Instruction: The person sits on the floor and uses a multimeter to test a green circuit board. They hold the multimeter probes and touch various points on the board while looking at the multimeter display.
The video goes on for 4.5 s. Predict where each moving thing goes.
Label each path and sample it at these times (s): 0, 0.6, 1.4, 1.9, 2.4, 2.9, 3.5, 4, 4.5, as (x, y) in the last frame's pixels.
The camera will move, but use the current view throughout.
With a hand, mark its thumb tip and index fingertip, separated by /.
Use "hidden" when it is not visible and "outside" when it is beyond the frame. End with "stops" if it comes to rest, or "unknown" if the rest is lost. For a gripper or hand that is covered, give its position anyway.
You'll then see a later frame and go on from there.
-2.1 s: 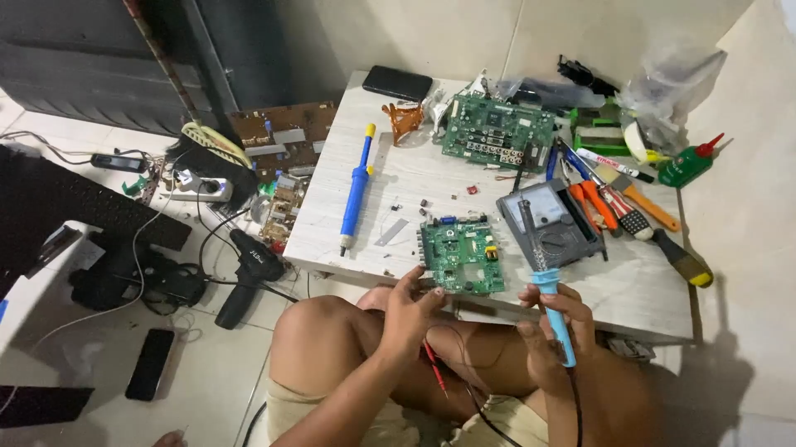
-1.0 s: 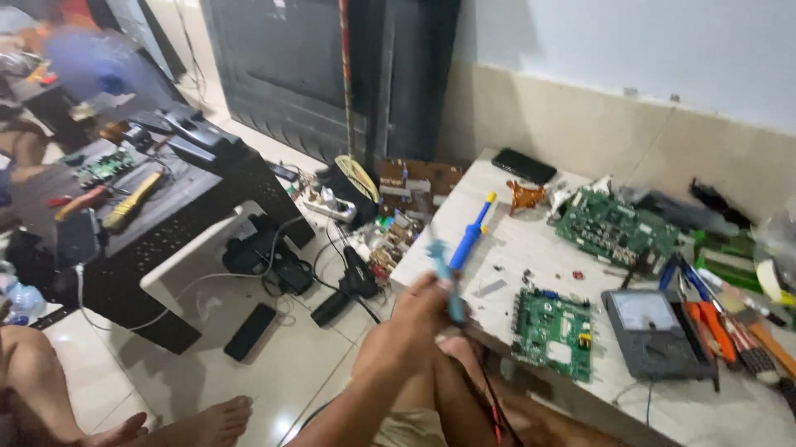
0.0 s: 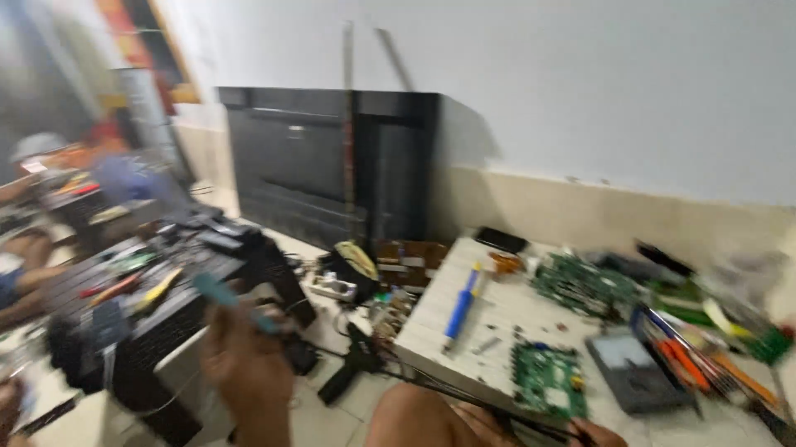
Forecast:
light blue soldering iron: (226, 298) (195, 267) (401, 249) (440, 260) stops
left hand: (241, 310)/(233, 294) (218, 289)/(208, 267) (404, 263)/(400, 260) (444, 270)/(438, 270) (443, 273)/(437, 274) (478, 346)/(480, 343) outside outside (411, 392)/(409, 396)
right hand: (572, 430)/(563, 431) (483, 381)/(479, 375) (471, 312)/(463, 327) unknown

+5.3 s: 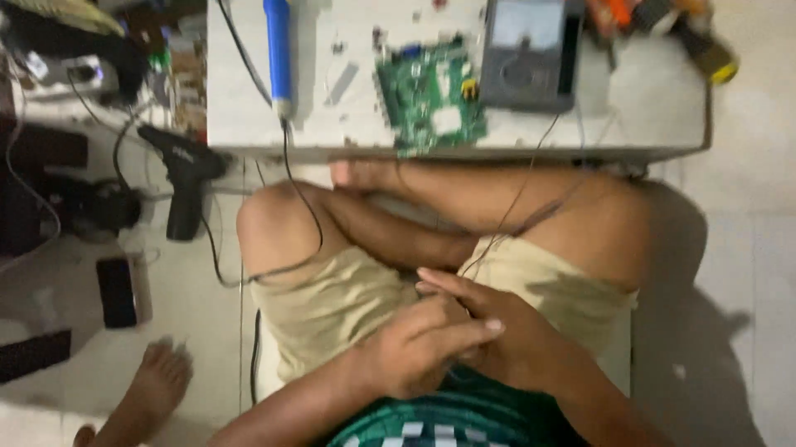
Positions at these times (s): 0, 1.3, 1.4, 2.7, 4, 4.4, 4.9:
red multimeter probe: hidden hidden hidden (471, 112) (461, 126) (457, 122) (452, 114)
black multimeter probe: hidden hidden hidden (372, 108) (383, 95) stops

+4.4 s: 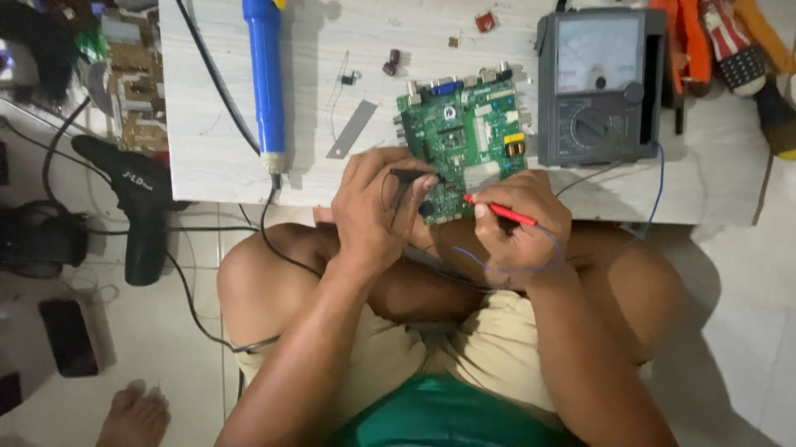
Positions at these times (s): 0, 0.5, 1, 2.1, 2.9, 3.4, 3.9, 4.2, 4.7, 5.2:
red multimeter probe: (502, 211) (500, 203) (499, 203) (506, 217) (529, 236) (486, 209) (483, 212) (480, 206) (473, 203) (480, 195)
black multimeter probe: (410, 175) (409, 156) (409, 160) (411, 188) (388, 226) (403, 263) (393, 245) (389, 240) (396, 247) (392, 229)
small green circuit board with yellow transformer: (464, 143) (463, 143) (463, 143) (463, 143) (454, 173) stops
left hand: (432, 174)/(434, 168) (424, 154)/(416, 163) (426, 153)/(420, 157) (437, 194)/(429, 182) (411, 217)/(403, 205) (420, 242)/(413, 234) (422, 236)/(412, 227) (419, 230)/(408, 220) (419, 228)/(410, 225) (417, 220)/(412, 215)
right hand: (477, 199)/(475, 200) (477, 197)/(471, 190) (479, 198)/(472, 189) (492, 220)/(476, 211) (506, 235)/(497, 220) (460, 215)/(457, 202) (458, 215)/(454, 206) (457, 212)/(454, 203) (450, 211)/(450, 204) (463, 199)/(455, 199)

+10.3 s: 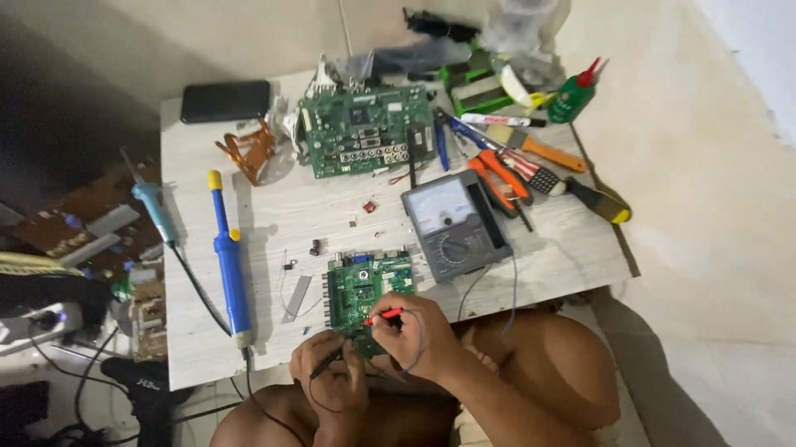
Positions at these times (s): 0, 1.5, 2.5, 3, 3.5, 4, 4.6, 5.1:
red multimeter probe: (386, 315) (397, 363) (401, 359) (378, 390) (359, 377) (354, 361) stops
black multimeter probe: (326, 363) (329, 369) (336, 374) (304, 366) (289, 361) (285, 353) (280, 352) (279, 352)
left hand: (344, 341)/(350, 345) (353, 360)/(341, 351) (355, 362)/(353, 360) (330, 353)/(335, 350) (326, 349)/(313, 354) (319, 338)/(305, 344) stops
right hand: (373, 322)/(369, 321) (380, 363)/(377, 355) (390, 363)/(381, 354) (368, 395)/(359, 379) (433, 340)/(425, 362) (469, 225)/(479, 217) stops

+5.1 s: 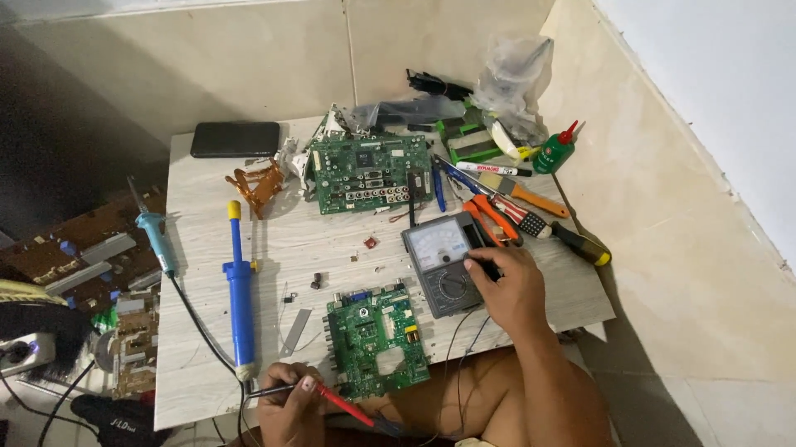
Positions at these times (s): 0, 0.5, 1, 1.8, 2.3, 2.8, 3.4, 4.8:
red multimeter probe: (345, 405) (346, 406) (350, 404) (418, 360) (392, 344) (390, 345) stops
black multimeter probe: (272, 390) (275, 392) (280, 392) (296, 407) (319, 399) (318, 393) (321, 399) (325, 399)
left hand: (312, 379)/(296, 384) (312, 380)/(295, 385) (313, 377)/(299, 383) (332, 381)/(331, 370) (341, 388)/(336, 374) (337, 378)/(338, 373) (343, 384)/(341, 377) (351, 386)/(350, 384)
right hand: (468, 265)/(471, 254) (469, 266)/(471, 255) (385, 409)/(375, 405) (409, 359)/(401, 349) (378, 347)/(376, 344) (377, 350)/(372, 350) (373, 350)/(372, 354) (371, 359)/(368, 354)

